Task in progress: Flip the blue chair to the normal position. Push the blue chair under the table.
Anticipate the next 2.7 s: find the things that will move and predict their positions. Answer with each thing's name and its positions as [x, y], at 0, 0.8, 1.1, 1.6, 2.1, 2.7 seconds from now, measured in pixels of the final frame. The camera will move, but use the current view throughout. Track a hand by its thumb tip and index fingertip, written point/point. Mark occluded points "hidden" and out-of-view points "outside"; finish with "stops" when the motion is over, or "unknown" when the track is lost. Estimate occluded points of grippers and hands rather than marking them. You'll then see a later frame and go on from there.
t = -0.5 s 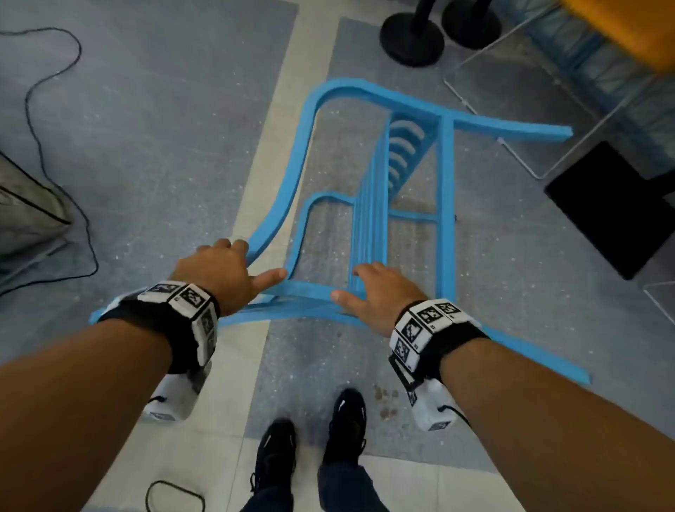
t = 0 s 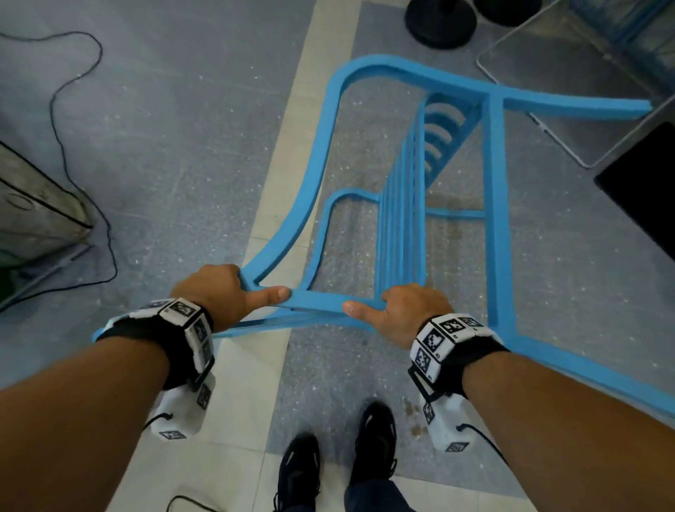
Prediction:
blue slatted chair: [403, 211] outside outside outside outside hidden
left hand: [292, 297]/[240, 302] outside/[606, 339] outside unknown
right hand: [347, 310]/[393, 325] outside outside outside outside unknown

